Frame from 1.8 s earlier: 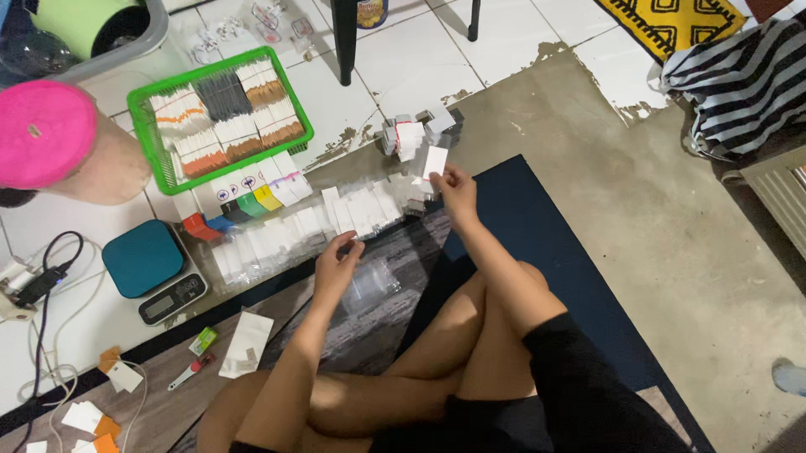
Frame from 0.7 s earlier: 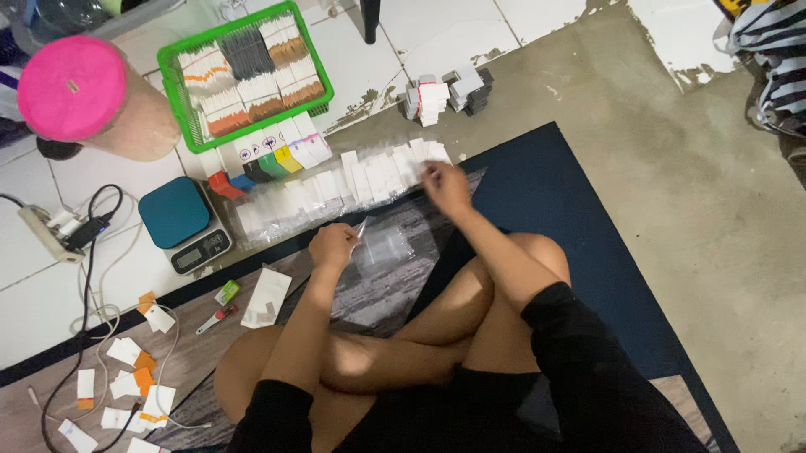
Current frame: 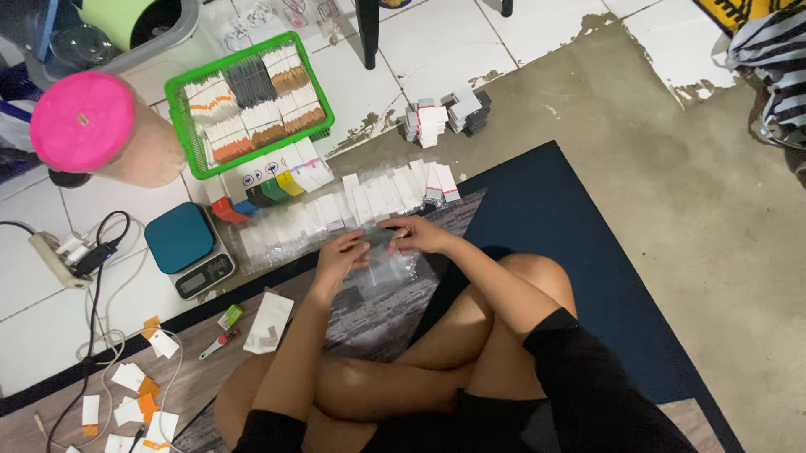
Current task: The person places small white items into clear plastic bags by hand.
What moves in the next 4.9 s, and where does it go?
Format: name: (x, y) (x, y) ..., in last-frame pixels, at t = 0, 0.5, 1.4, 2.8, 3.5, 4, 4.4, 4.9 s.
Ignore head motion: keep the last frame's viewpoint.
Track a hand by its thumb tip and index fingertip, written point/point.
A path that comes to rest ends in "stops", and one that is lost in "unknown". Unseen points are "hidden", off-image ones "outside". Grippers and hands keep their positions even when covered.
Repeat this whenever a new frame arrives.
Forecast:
white strip bundle with red band: (431, 123) (431, 123) (427, 121) (377, 236) (371, 247) (377, 260) (364, 246) (354, 264)
small clear plastic bag: (378, 242) (384, 248) (373, 237) (334, 272) (345, 262) (359, 266) (353, 253) (346, 267)
left hand: (370, 246)/(363, 235) (376, 241)/(377, 251) (374, 231)/(372, 228) (340, 255)/(341, 250) (351, 258)/(351, 242) (362, 264)/(365, 248) (351, 247)/(349, 239) (350, 245)/(346, 237)
right hand: (390, 244)/(376, 225) (378, 239)/(383, 244) (431, 114)/(428, 105) (387, 241)/(384, 232) (379, 254)/(377, 242) (380, 265)/(378, 249) (375, 237)/(363, 222) (351, 245)/(346, 244)

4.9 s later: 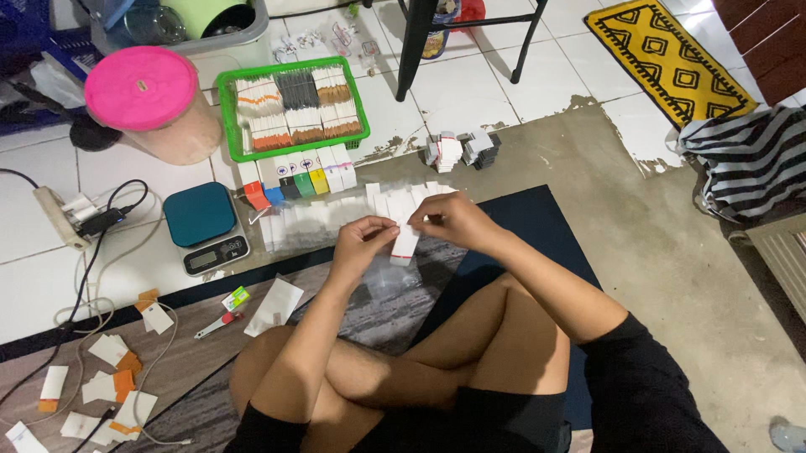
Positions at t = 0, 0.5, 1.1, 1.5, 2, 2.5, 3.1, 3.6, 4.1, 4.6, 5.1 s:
white strip bundle with red band: (404, 244) (395, 234) (403, 259) (407, 248) (502, 177) (459, 203) stops
small clear plastic bag: (404, 242) (395, 234) (403, 255) (407, 247) (504, 173) (459, 203) stops
small clear plastic bag: hidden hidden hidden hidden (400, 273) (390, 257) (400, 251) (398, 239) (390, 225) (387, 204) (369, 181)
left hand: (399, 230)/(395, 224) (389, 222)/(382, 217) (402, 229)/(400, 227) (412, 244)/(407, 242) (392, 283)/(385, 267) (383, 264)/(382, 263) (395, 245)/(382, 243) (381, 233)/(378, 233) (378, 214)/(377, 219) (388, 200)/(387, 198) (369, 191)/(368, 189)
right hand: (413, 222)/(409, 221) (393, 237)/(395, 217) (412, 242)/(413, 237) (414, 245)/(416, 237) (497, 189)/(510, 182) (468, 216)/(476, 205) (413, 241)/(409, 238) (412, 236)/(409, 236) (424, 207)/(421, 207) (440, 147)/(456, 144) (442, 141)/(446, 140)

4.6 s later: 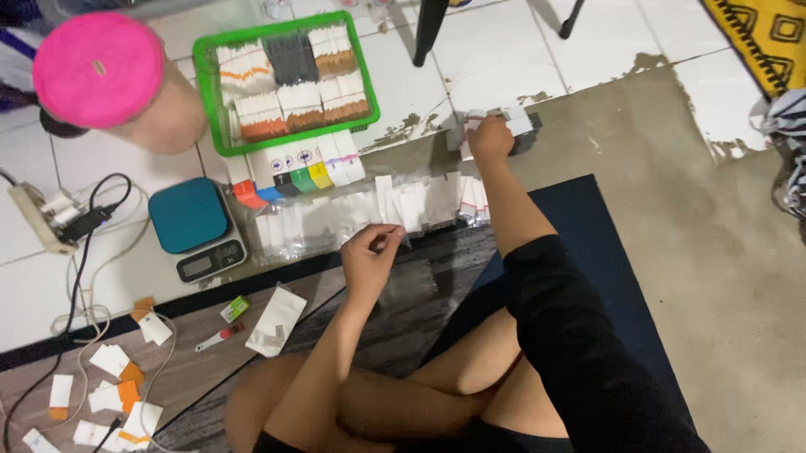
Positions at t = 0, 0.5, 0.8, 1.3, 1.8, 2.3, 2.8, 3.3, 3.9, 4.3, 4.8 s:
white strip bundle with red band: (474, 130) (471, 125) (461, 198) (451, 281) (433, 291) (411, 298) (422, 274) (437, 259) (438, 259) (510, 210) (492, 198)
small clear plastic bag: (401, 232) (376, 215) (384, 233) (401, 282) (402, 298) (410, 296) (422, 275) (437, 260) (439, 257) (510, 210) (492, 198)
left hand: (401, 227)/(400, 225) (377, 228)/(375, 226) (374, 245)/(373, 243) (390, 295)/(377, 296) (402, 305)/(397, 298) (405, 278)/(405, 273) (416, 283)/(409, 268) (430, 280)/(429, 269) (429, 273)/(424, 271) (432, 269)/(422, 258) (428, 266)/(423, 251)
right hand: (469, 128)/(488, 125) (472, 130)/(477, 128) (452, 207)/(459, 192) (434, 292)/(435, 290) (439, 298)/(428, 288) (426, 288)/(423, 272) (451, 263)/(457, 236) (446, 263)/(442, 257) (439, 273)/(439, 271) (498, 225)/(499, 221) (499, 208)/(513, 196)

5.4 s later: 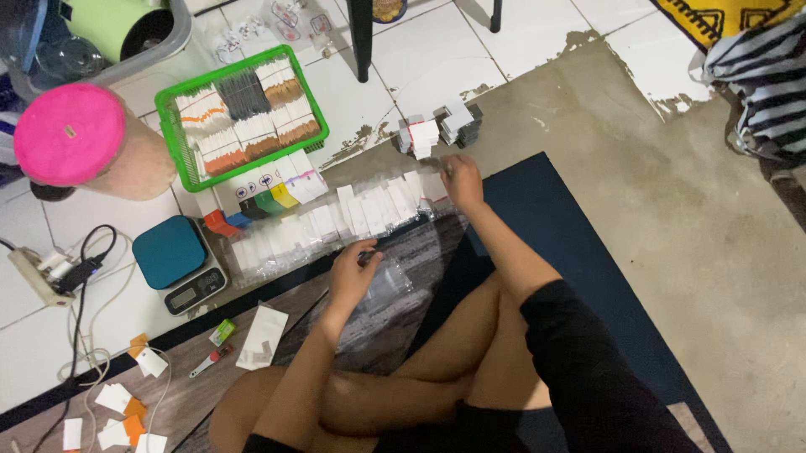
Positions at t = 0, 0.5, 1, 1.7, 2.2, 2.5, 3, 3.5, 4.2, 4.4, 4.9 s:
white strip bundle with red band: (424, 136) (419, 136) (405, 186) (380, 261) (372, 263) (379, 257) (394, 246) (435, 275) hidden hidden hidden
small clear plastic bag: hidden hidden hidden hidden hidden (378, 290) (378, 290) (351, 288) (354, 301) stops
left hand: (380, 254)/(376, 244) (385, 259)/(383, 249) (383, 256)/(373, 238) (369, 269)/(366, 265) (363, 271)/(363, 265) (366, 265)/(366, 263) (357, 286)/(334, 278) (343, 273)/(341, 275) (338, 287)/(335, 280) (340, 287)/(338, 278) (341, 279)/(344, 270)
right hand: (441, 172)/(442, 161) (424, 137)/(415, 122) (408, 191)/(405, 187) (395, 260)/(393, 256) (387, 259)/(386, 257) (387, 255)/(385, 252) (403, 244)/(402, 237) (420, 281)/(422, 274) outside outside outside

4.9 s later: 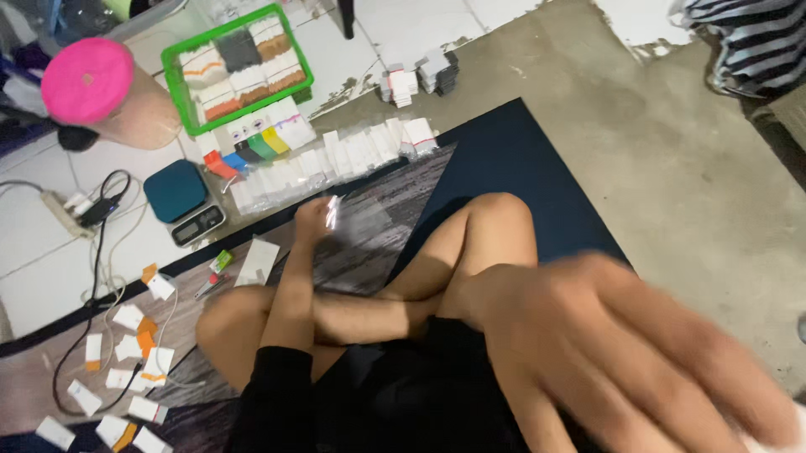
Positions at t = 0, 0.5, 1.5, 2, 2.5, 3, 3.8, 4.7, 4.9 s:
white strip bundle with red band: hidden (361, 209) (366, 197) (376, 168) (372, 178) (373, 194) (375, 211) (359, 215) (360, 214)
small clear plastic bag: (334, 213) (355, 196) (362, 185) (358, 184) (359, 189) (367, 196) (372, 205) (359, 211) (360, 211)
left hand: (329, 205)/(333, 199) (354, 192)/(354, 194) (351, 185)/(350, 186) (353, 185)/(346, 185) (349, 183)/(349, 181) (367, 205)/(365, 196) (372, 209)/(372, 208) (365, 195)/(361, 194) (364, 193)/(361, 192)
right hand: (694, 344)/(723, 393) (370, 205)/(368, 197) (374, 197)/(372, 190) (391, 172)/(389, 165) (387, 180)/(381, 174) (384, 193)/(379, 186) (385, 207)/(382, 200) (367, 198)/(368, 199) (365, 207)/(365, 197)

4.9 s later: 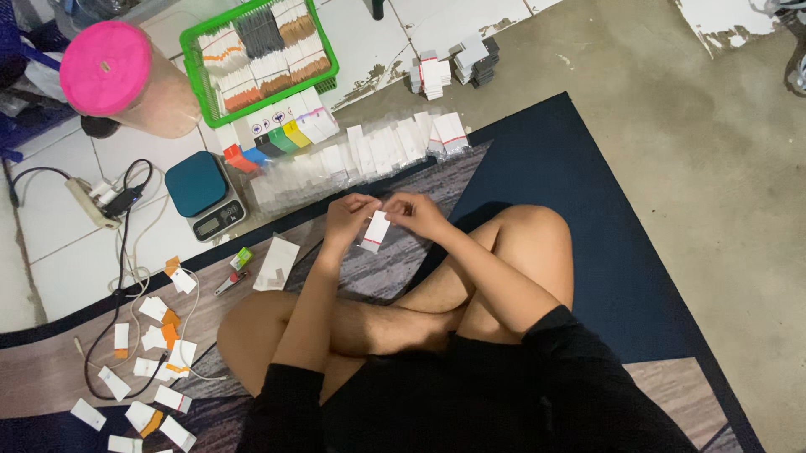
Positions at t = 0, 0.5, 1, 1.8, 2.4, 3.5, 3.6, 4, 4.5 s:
white strip bundle with red band: (375, 230) (387, 209) (394, 194) (459, 127) (459, 125) (459, 125) (459, 125) (459, 125) hidden
small clear plastic bag: (375, 228) (386, 204) (394, 190) (459, 127) (459, 125) (459, 125) (459, 125) (459, 125) hidden
small clear plastic bag: hidden hidden hidden (377, 200) (382, 197) (382, 193) (384, 197) (376, 174) (366, 169)
left hand: (381, 204)/(378, 202) (384, 204)/(381, 204) (388, 199)/(387, 197) (370, 219)/(368, 213) (379, 205)/(372, 197) (367, 186)/(368, 190) (367, 185)/(370, 190) (361, 181)/(364, 182) (364, 163)/(360, 163)
right hand: (381, 219)/(381, 209) (403, 189)/(403, 184) (391, 197)/(393, 195) (461, 139)/(466, 128) (383, 190)/(383, 181) (391, 187)/(390, 172) (391, 190)/(392, 181) (388, 179)/(391, 177) (435, 75)/(439, 71)

